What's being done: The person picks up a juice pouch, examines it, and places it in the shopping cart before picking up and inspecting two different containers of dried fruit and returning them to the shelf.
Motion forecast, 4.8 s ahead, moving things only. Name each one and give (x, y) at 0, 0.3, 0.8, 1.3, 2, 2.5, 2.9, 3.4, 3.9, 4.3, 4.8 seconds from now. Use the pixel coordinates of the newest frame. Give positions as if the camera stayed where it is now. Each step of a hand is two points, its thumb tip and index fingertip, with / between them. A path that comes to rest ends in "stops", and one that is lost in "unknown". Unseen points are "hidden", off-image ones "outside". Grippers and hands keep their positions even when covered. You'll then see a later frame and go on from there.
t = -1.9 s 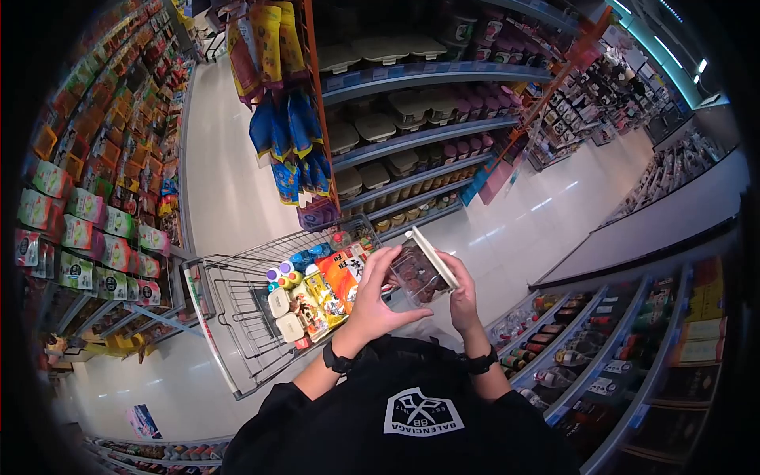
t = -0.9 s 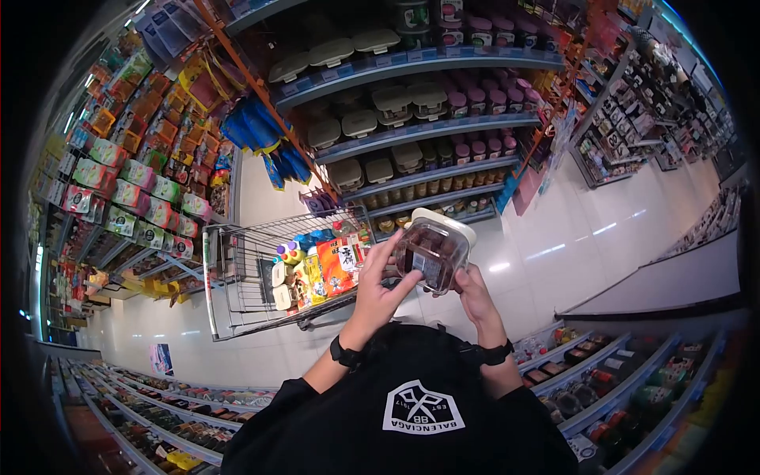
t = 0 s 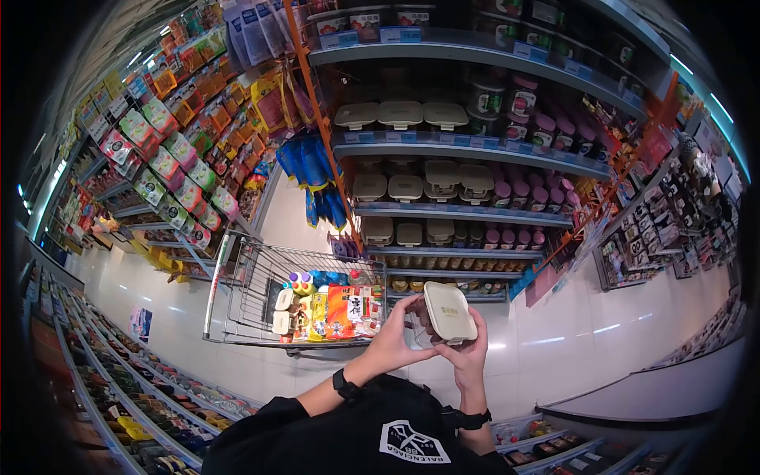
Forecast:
clear tub of dark dried fruit with cream lid: (443, 315) (408, 280) (371, 244) (364, 231) (404, 241) (396, 261) (371, 256) (369, 231) (394, 176) (397, 180) (404, 185)
left hand: (437, 354)/(418, 295) (412, 321)/(392, 265) (369, 276)/(369, 246) (367, 269)/(369, 261) (383, 271)/(372, 273) (377, 277)/(376, 272) (343, 256)/(365, 252) (372, 250)/(360, 229) (353, 235)/(341, 226) (325, 252)/(313, 253) (307, 278)/(297, 286)
right hand: (436, 349)/(462, 310) (417, 316)/(447, 275) (383, 263)/(409, 235) (383, 249)/(394, 244) (428, 242)/(415, 247) (425, 258)/(408, 266) (383, 286)/(407, 240) (375, 268)/(379, 221) (403, 198)/(395, 175) (398, 189)/(405, 176) (395, 190)/(404, 177)

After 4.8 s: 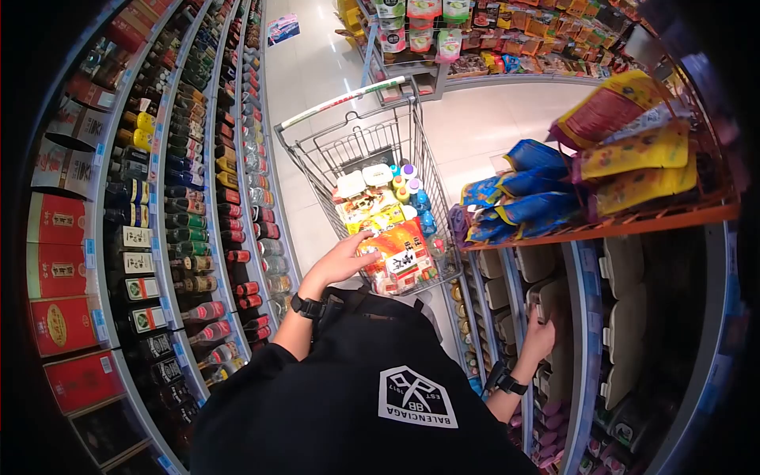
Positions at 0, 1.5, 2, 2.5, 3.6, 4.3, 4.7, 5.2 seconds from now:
clear tub of dark dried fruit with cream lid: (350, 185) (350, 185) (347, 200) (343, 224) (283, 310) (282, 340) (275, 344) (299, 333)

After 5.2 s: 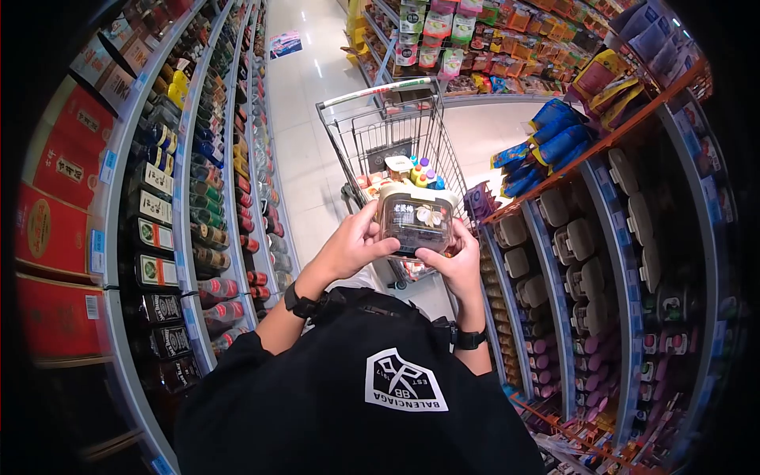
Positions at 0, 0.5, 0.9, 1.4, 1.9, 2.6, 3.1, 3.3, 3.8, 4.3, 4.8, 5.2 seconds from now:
clear tub of dark dried fruit with cream lid: (416, 220) (423, 228) (435, 227) (418, 241) (421, 226) (431, 216) (462, 229) (473, 228) (486, 221) (508, 205) (517, 207) (515, 206)
left hand: (396, 237)/(393, 211) (412, 253)/(396, 220) (414, 248)/(406, 203) (417, 264)/(418, 212) (402, 230)/(407, 218) (415, 248)/(400, 198) (430, 253)/(429, 217) (440, 272)/(447, 222) (471, 228)/(465, 195) (497, 208)/(495, 193) (503, 184)/(501, 186) (500, 195)/(505, 184)
right hand: (416, 256)/(432, 220) (422, 257)/(443, 210) (435, 248)/(480, 199) (429, 265)/(459, 209) (445, 227)/(453, 200) (429, 252)/(468, 207) (492, 251)/(467, 215) (479, 280)/(502, 214) (477, 257)/(510, 218) (496, 232)/(521, 213) (506, 226)/(555, 213) (494, 221)/(546, 204)

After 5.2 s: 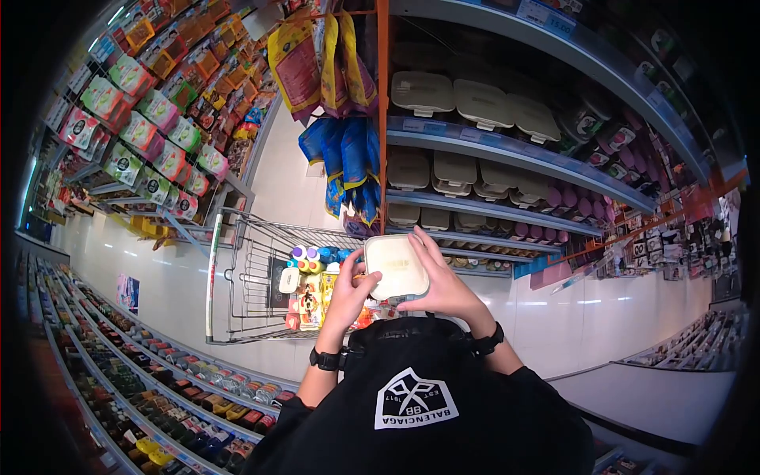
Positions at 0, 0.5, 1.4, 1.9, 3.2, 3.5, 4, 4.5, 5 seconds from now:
clear tub of dark dried fruit with cream lid: (395, 267) (415, 277) (471, 207) (433, 71) hidden hidden hidden hidden (429, 68)
clear tub of brown dried fruit with cream lid: (290, 280) (290, 280) (290, 280) (290, 280) (290, 280) (290, 280) (290, 282) (347, 294) (464, 317)
left hand: (377, 275)/(365, 251) (403, 290)/(392, 253) (394, 290)/(395, 271) (348, 323)/(337, 309) (297, 293)/(297, 301) (291, 285)/(294, 291) (291, 280)/(296, 284) (343, 299)/(325, 290) (460, 313)/(445, 283)
right hand: (402, 309)/(412, 235) (416, 313)/(423, 250) (471, 247)/(483, 184) (437, 100)/(436, 58) (481, 360)/(483, 356) (479, 360)/(481, 356) (475, 374)/(475, 372) (438, 322)/(440, 307) (467, 325)/(468, 301)

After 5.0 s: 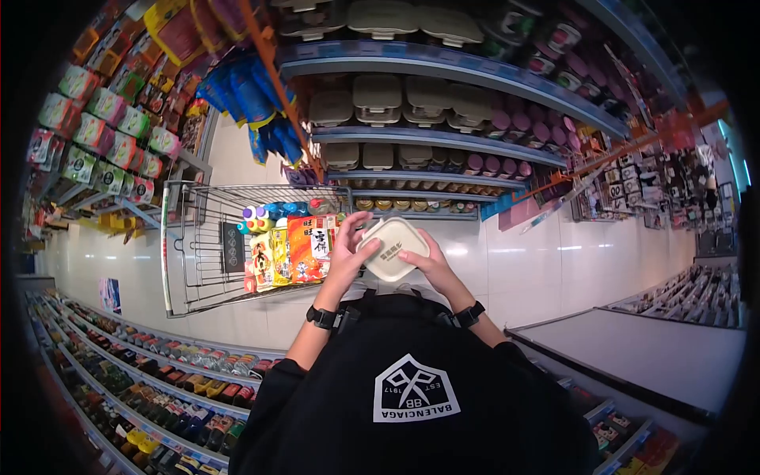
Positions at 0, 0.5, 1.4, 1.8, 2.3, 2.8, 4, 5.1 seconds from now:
clear tub of brown dried fruit with cream lid: (392, 249) (471, 266) (529, 294) (535, 295) (520, 297) (537, 297) (550, 307) (524, 266)
left hand: (381, 243)/(365, 212) (473, 291)/(460, 239) (528, 313)/(516, 260) (521, 318)/(521, 274) (514, 292)/(504, 278) (518, 314)/(525, 262) (542, 346)/(578, 297) (500, 240)/(505, 227)
right hand: (397, 259)/(400, 233) (478, 289)/(465, 260) (536, 326)/(545, 273) (564, 304)/(543, 285) (547, 304)/(523, 307) (540, 326)/(558, 294) (562, 297)/(550, 280) (565, 276)/(534, 252)

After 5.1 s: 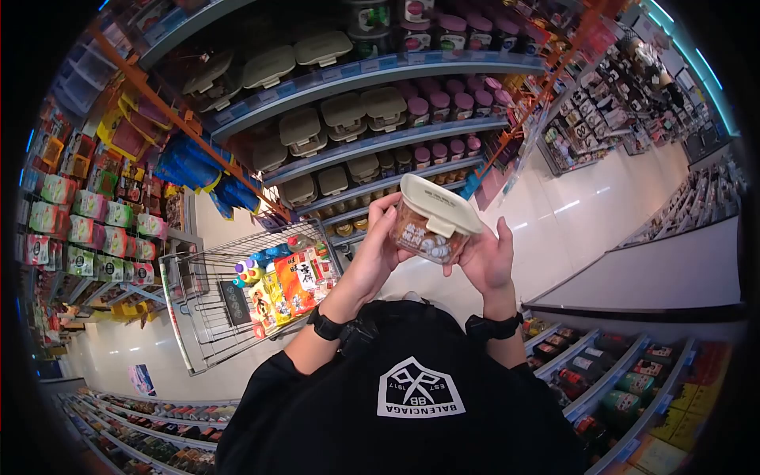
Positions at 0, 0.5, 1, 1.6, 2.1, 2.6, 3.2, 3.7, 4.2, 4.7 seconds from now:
clear tub of brown dried fruit with cream lid: (435, 222) (351, 214) (288, 219) (247, 57) (265, 61) (266, 57) (266, 57) (266, 57) (266, 57) hidden
left hand: (389, 205)/(405, 194) (336, 217)/(329, 189) (290, 222)/(285, 202) (239, 255)/(245, 246) (288, 320)/(280, 312) (309, 315)/(300, 307) (355, 296)/(347, 291) (367, 292)/(343, 285) (375, 308)/(361, 294) (216, 337)/(203, 336)
right hand: (490, 216)/(452, 207) (377, 210)/(376, 183) (302, 255)/(286, 195) (259, 69)/(251, 36) (276, 65)/(282, 48) (353, 214)/(347, 201) (484, 322)/(494, 307) (517, 345)/(521, 337) (491, 322)/(491, 314) (458, 301)/(459, 292)

